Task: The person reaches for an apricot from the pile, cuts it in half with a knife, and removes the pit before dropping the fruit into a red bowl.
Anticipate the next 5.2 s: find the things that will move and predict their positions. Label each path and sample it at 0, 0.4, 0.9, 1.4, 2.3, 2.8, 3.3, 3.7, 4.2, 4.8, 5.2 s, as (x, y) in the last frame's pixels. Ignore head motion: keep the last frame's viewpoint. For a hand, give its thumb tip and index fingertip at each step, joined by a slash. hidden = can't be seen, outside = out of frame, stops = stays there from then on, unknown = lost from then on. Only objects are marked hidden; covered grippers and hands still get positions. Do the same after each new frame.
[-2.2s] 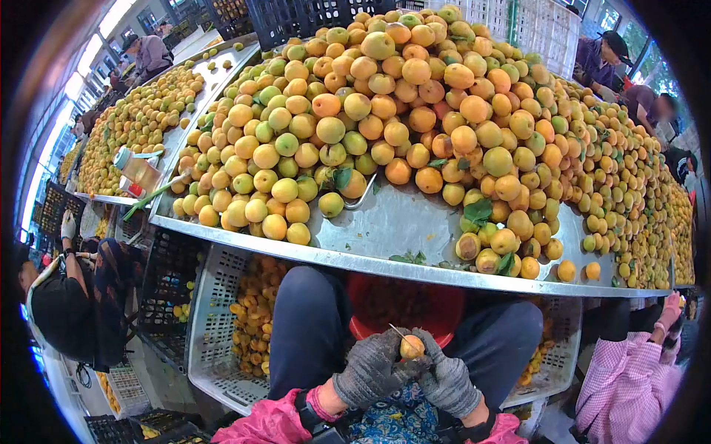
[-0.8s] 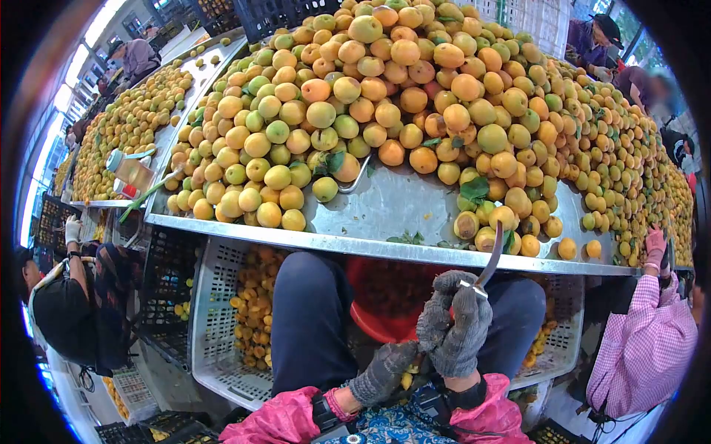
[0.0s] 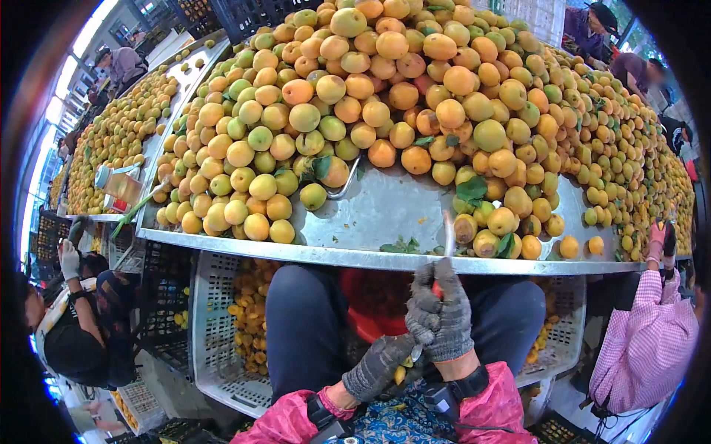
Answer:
curved knife with red handle: (443, 272) (458, 284) (438, 269) (483, 273) (409, 319) (421, 326) (460, 300) (468, 295) (488, 299) (449, 324) (451, 340)
yellow-orange apricot: (402, 371) (398, 360) (404, 349) (395, 331) (387, 357) hidden hidden hidden hidden hidden hidden
orange apricot: (450, 113) (450, 113) (450, 113) (450, 113) (450, 113) (450, 113) (454, 111) (445, 131) (396, 240) (420, 297) (427, 324)
damaged orange apricot: hidden hidden hidden hidden hidden hidden hidden (461, 132) (485, 193) stops
left hand: (409, 338)/(418, 360) (398, 325)/(417, 339) (416, 346)/(420, 353) (402, 307)/(403, 308) (383, 322)/(395, 310) (244, 309)/(227, 288) (450, 124)/(448, 92) (452, 140)/(444, 111) (404, 242)/(405, 223) (408, 300)/(421, 277) (426, 335)/(430, 300)
right hand: (447, 261)/(423, 277) (449, 285)/(424, 283) (443, 255)/(422, 272) (468, 265)/(449, 271) (391, 331)/(396, 315) (401, 337)/(405, 324) (448, 298)/(440, 295) (453, 294)/(443, 290) (477, 305)/(463, 302) (436, 330)/(434, 326) (438, 347)/(436, 337)

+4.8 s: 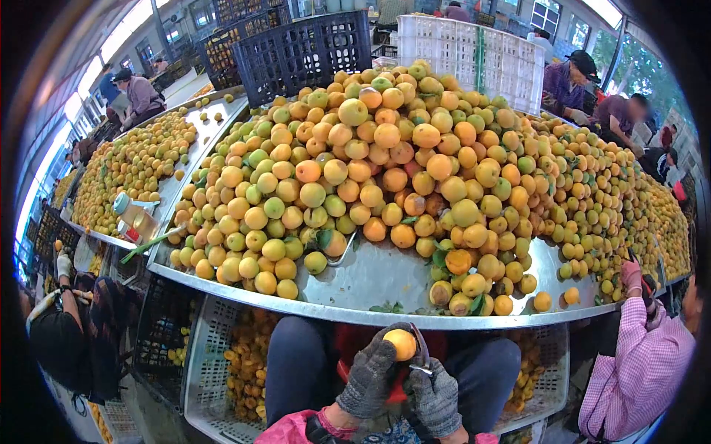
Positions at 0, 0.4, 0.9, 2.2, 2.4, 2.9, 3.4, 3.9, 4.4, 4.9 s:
curved knife with red handle: (424, 366) (425, 379) (426, 395) (399, 385) (400, 386) (407, 403) (457, 355) (440, 360) (414, 344) (436, 316)
orange apricot: (400, 345) (405, 365) (409, 381) (395, 382) (395, 384) (381, 390) (391, 420) (389, 425) (392, 426) (383, 382)
left hand: (388, 344)/(401, 329) (401, 369)/(407, 346) (417, 392)/(414, 362) (405, 395)/(392, 367) (400, 397)/(393, 369) (366, 372)/(393, 378) (390, 402)/(401, 404) (387, 405)/(409, 411) (404, 415)/(411, 415) (380, 367)/(390, 370)
right hand: (412, 371)/(412, 369) (414, 384)/(413, 377) (407, 401)/(406, 386) (400, 401)/(407, 366) (398, 400)/(404, 368) (390, 413)/(394, 385) (455, 355)/(432, 339) (430, 361)/(410, 363) (414, 334)/(398, 348) (418, 315)/(408, 322)

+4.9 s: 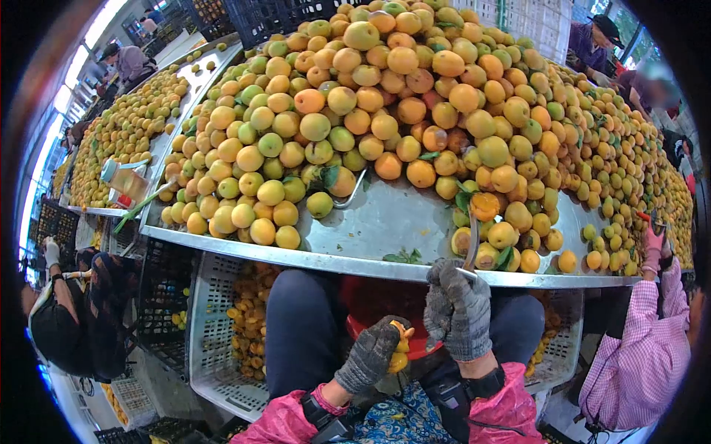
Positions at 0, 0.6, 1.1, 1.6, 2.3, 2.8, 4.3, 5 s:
curved knife with red handle: (467, 272) (406, 334) (412, 317) (418, 324) (484, 320) (461, 312) (434, 359) (426, 351)
orange apricot: (399, 346) (394, 344) (390, 342) (237, 319) hidden hidden hidden hidden
large yellow apricot: (492, 151) (492, 151) (492, 151) (492, 151) (490, 156) (408, 241) (414, 363) (409, 332)
left hand: (396, 330)/(407, 332) (392, 336)/(392, 327) (395, 339)/(388, 327) (240, 316)/(230, 305) (499, 172)/(498, 143) (410, 239)/(412, 231) (395, 370)/(429, 344) (436, 355)/(404, 316)
right hand: (446, 270)/(433, 277) (392, 350)/(395, 329) (387, 326)/(384, 318) (396, 332)/(399, 322) (460, 316)/(456, 307) (456, 315)/(440, 311) (431, 373)/(431, 352) (420, 364)/(439, 312)

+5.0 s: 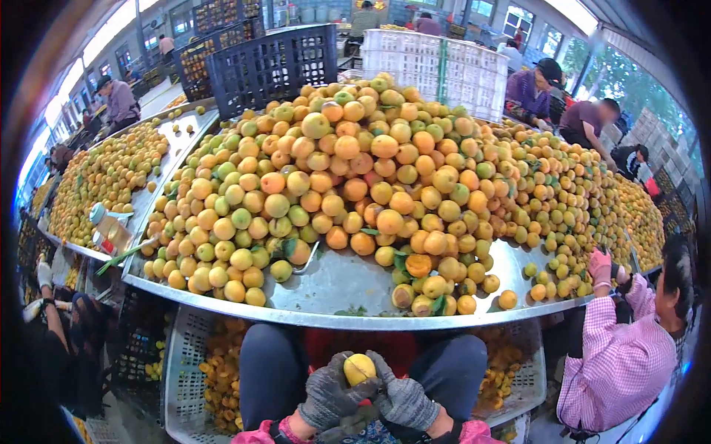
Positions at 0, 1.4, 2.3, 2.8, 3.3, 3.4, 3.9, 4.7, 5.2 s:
curved knife with red handle: (372, 382) (379, 393) (355, 385) (383, 371) (262, 349) (294, 329) (323, 342) (393, 353) (376, 370)
large yellow apricot: (359, 370) (361, 393) (346, 380) (339, 386) (318, 396) (304, 390) (325, 400) (350, 395) (345, 404)
left hand: (380, 384)/(351, 355) (352, 376)/(371, 381) (348, 388)/(339, 367) (332, 379)/(340, 372) (308, 376)/(328, 375) (291, 367)/(316, 376) (314, 376)/(339, 377) (329, 375)/(358, 381) (355, 395)/(352, 378)
right hand: (369, 393)/(379, 349) (364, 406)/(362, 374) (333, 391)/(344, 369) (371, 361)/(363, 359) (238, 349)/(247, 336) (264, 320)/(271, 315) (298, 338)/(295, 345) (374, 346)/(360, 349) (334, 384)/(345, 375)

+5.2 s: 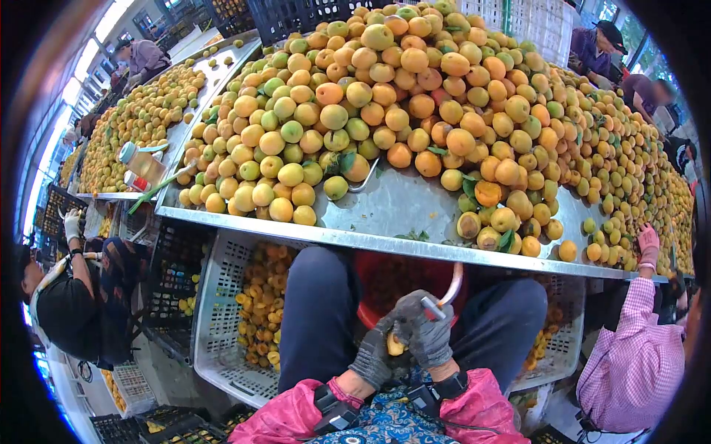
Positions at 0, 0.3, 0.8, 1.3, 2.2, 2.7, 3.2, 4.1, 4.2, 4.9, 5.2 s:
curved knife with red handle: (439, 306) (433, 305) (444, 332) (443, 327) (424, 342) (413, 346) (412, 353) (436, 343) (416, 334) (413, 324) (418, 301)
large yellow apricot: (396, 343) (395, 336) (406, 322) (414, 326) (413, 325) (403, 326) (396, 337) (382, 330) (390, 339) (379, 329) (358, 345)
left hand: (409, 334)/(407, 313) (391, 312)/(410, 309) (388, 311)/(420, 310) (410, 336)/(414, 312) (415, 337)/(417, 312) (411, 334)/(403, 322) (407, 344)/(400, 333) (386, 335)/(385, 324) (392, 347)/(395, 332) (379, 340)/(381, 327) (348, 331)/(374, 331)
right hand: (390, 319)/(403, 309) (398, 309)/(398, 304) (429, 347)/(430, 336) (421, 338)/(430, 319) (408, 351)/(415, 333) (410, 356)/(423, 323) (404, 362)/(410, 324) (405, 357)/(415, 319) (401, 353)/(411, 320) (390, 320)/(391, 319) (397, 294)/(393, 294)

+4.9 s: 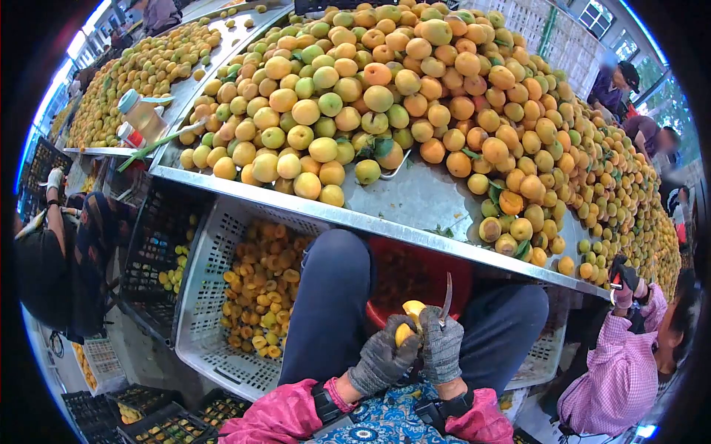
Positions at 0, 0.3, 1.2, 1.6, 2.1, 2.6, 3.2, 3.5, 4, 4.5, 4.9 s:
curved knife with red handle: (442, 320) (470, 298) (484, 277) (502, 284) (459, 283) (494, 287) (442, 320) (443, 333) (470, 343) (494, 310) (512, 298)
large yellow apricot: (409, 323) (398, 340) (398, 348) (412, 344) (415, 349) (428, 312) (423, 320) (429, 319) (354, 294) hidden hidden
left hand: (413, 335)/(409, 321) (386, 325)/(408, 326) (396, 330)/(417, 333) (416, 331)/(426, 329) (429, 353)/(426, 332) (429, 301)/(434, 300) (429, 310)/(429, 307) (420, 302)/(436, 313) (342, 289)/(350, 278) (470, 175)/(476, 135) (514, 169)/(513, 141)
right hand: (422, 315)/(418, 314) (454, 290)/(439, 290) (474, 266)/(442, 263) (497, 268)/(472, 269) (439, 280)/(427, 282) (478, 282)/(474, 268) (431, 333)/(437, 312) (430, 340)/(440, 324) (446, 336)/(463, 327) (487, 313)/(482, 297) (510, 304)/(503, 290)

